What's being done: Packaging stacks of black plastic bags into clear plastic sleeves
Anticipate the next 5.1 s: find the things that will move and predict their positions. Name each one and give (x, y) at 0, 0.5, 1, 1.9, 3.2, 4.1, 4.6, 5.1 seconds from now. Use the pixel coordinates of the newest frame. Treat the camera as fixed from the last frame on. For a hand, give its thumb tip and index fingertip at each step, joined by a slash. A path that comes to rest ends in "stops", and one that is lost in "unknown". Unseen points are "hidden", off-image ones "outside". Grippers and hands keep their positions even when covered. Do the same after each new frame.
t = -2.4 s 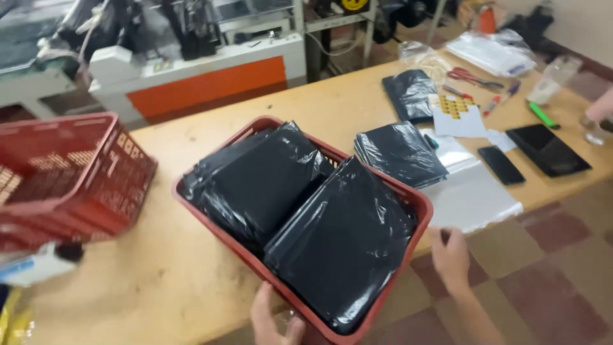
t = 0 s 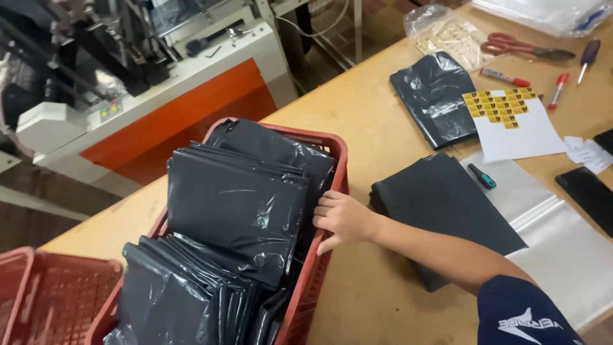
red crate full of black bags: (230, 244) (249, 186) (266, 149) (288, 168) stops
stack of folded black bags: (443, 213) (443, 213) (443, 213) (443, 213) (383, 279) outside outside outside
single folded black bag: hidden hidden hidden hidden hidden hidden (197, 194) (183, 181)
right hand: (317, 256)/(315, 224) (322, 196)/(333, 174) (323, 189)/(323, 148) (573, 317)/(577, 287) (404, 269)/(410, 266) (322, 332)/(332, 316) (277, 238)/(272, 225) (203, 162)/(208, 159)

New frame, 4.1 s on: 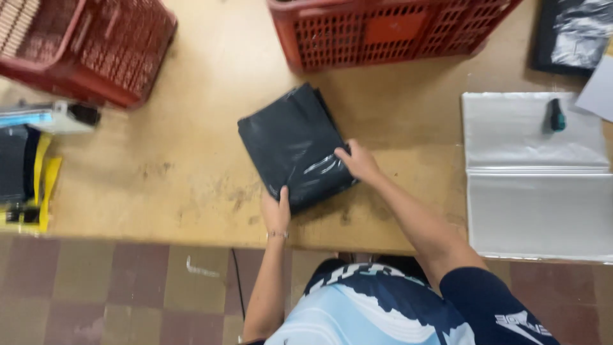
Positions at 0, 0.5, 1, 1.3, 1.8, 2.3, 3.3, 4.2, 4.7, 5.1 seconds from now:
stack of folded black bags: (297, 149) (303, 160) (309, 162) (309, 162) (309, 162) (299, 160) (310, 161) (424, 139) stops
single folded black bag: hidden outside outside outside (296, 124) (294, 154) hidden hidden hidden hidden
small teal-handled screwdriver: (556, 113) (556, 113) (556, 113) (556, 113) (556, 113) (556, 113) (556, 113) outside outside outside
left hand: (283, 186)/(273, 185) (287, 200)/(270, 197) (286, 210)/(283, 205) (268, 115)/(320, 109) (267, 132)/(257, 122) (259, 152)/(253, 154) (283, 214)/(279, 206) (530, 198)/(529, 198) (499, 135)/(499, 117) (508, 128)/(506, 122)
right hand: (335, 148)/(347, 147) (363, 17)/(366, 1) outside (385, 19)/(386, 17) (358, 155)/(370, 131) (341, 167)/(347, 158) (376, 173)/(378, 165) outside outside (592, 114)/(604, 100)

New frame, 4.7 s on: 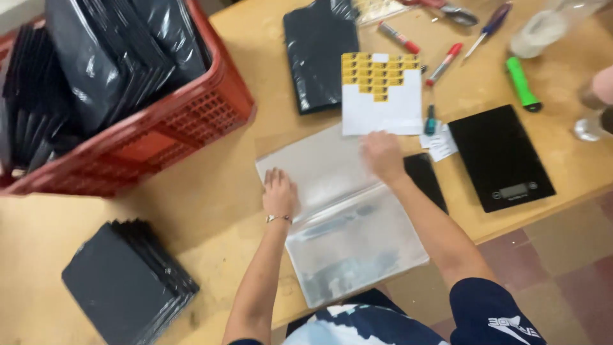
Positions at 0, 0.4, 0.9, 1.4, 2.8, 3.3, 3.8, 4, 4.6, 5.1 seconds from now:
clear plastic sleeve: (342, 216) (335, 210) (338, 209) (337, 210) (323, 252) (212, 239) (197, 222) (222, 237) (262, 239) (210, 308)
left hand: (292, 185)/(283, 172) (289, 181)/(285, 177) (290, 183)/(287, 182) (291, 184)/(288, 182) (264, 226)/(274, 227) (135, 255)/(133, 248) (142, 203)/(140, 200) (164, 232)/(193, 208) (245, 291)/(247, 285) outside
right hand: (364, 147)/(367, 143) (345, 143)/(346, 130) (344, 141)/(343, 138) (349, 132)/(348, 129) (398, 192)/(425, 174) (268, 247)/(248, 231) (265, 225)/(250, 219) (279, 214)/(280, 209) (274, 237)/(278, 230) outside

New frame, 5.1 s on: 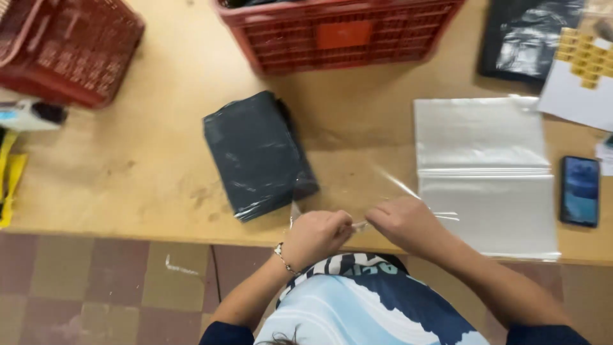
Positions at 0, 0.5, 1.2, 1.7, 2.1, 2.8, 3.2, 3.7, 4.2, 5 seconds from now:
stack of folded black bags: (259, 155) (259, 155) (259, 155) (259, 155) (259, 155) (259, 155) (259, 155) (260, 174) (257, 174) (253, 178)
clear plastic sleeve: (359, 196) (292, 225) (290, 237) (248, 209) (167, 173) (151, 84) (213, 66) (227, 91) (232, 93) (229, 96)
left hand: (352, 231)/(350, 223) (258, 224)/(239, 230) (266, 248)/(249, 257) (230, 236)/(212, 244) (91, 183)/(86, 196) (135, 140)/(130, 141) (199, 136)/(202, 119) (217, 143)/(217, 141) (211, 139)/(222, 140) (216, 143)/(212, 144)
right hand: (372, 220)/(375, 219) (271, 223)/(298, 212) (308, 249)/(309, 238) (284, 196)/(287, 190) (223, 100)/(224, 97) (204, 82)/(206, 86) (255, 84)/(255, 92) (279, 122)/(282, 123) (288, 132)/(290, 133) (284, 134)/(290, 135)

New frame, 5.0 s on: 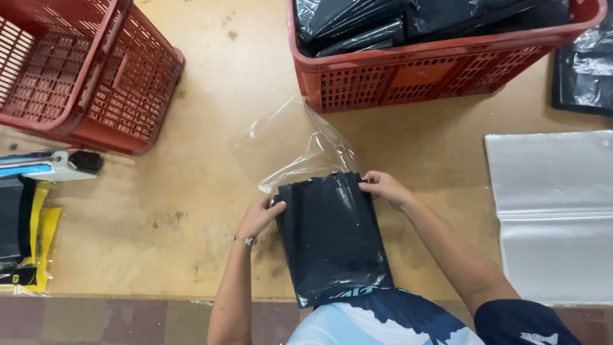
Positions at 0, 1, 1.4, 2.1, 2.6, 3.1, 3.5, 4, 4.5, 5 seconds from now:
stack of folded black bags: (331, 240) (336, 238) (338, 238) (336, 243) (338, 244) (338, 251) (335, 237) (337, 242) (330, 242) (328, 247)
clear plastic sleeve: (297, 149) (306, 165) (307, 163) (308, 161) (305, 160) (308, 162) (317, 154) (313, 158) (310, 171) (315, 213)
left hand: (289, 204)/(279, 200) (280, 224)/(279, 222) (284, 222)/(278, 224) (288, 215)/(287, 204) (293, 218)/(298, 207) (292, 222)/(297, 215) (277, 218)/(277, 213) (294, 217)/(283, 222) (277, 235)/(276, 239) (286, 280)/(288, 277)
right hand: (357, 186)/(362, 186) (365, 184)/(371, 191) (363, 170)/(354, 179) (365, 188)/(361, 185) (361, 209)/(355, 207) (360, 200)/(354, 206) (366, 193)/(367, 188) (353, 190)/(365, 190) (368, 204)/(372, 200) (378, 238)/(380, 241)

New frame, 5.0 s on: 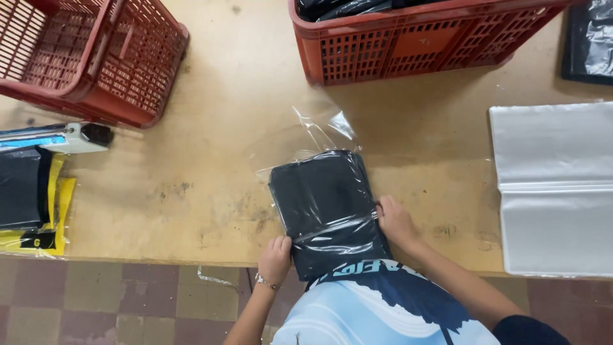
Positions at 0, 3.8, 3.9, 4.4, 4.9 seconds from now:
stack of folded black bags: (328, 215) (377, 173) (360, 181) (363, 189) (348, 196)
clear plastic sleeve: (316, 182) (384, 177) (364, 185) (365, 193) (355, 203)
small white paper label: hidden outside outside (398, 224) (335, 185)
left hand: (287, 246)/(289, 244) (429, 232)/(408, 221) (412, 236)/(404, 225) (431, 235)/(422, 246) (405, 271)/(401, 268)
right hand: (378, 207)/(379, 210) outside outside (404, 226)/(387, 219) (421, 234)/(405, 211)

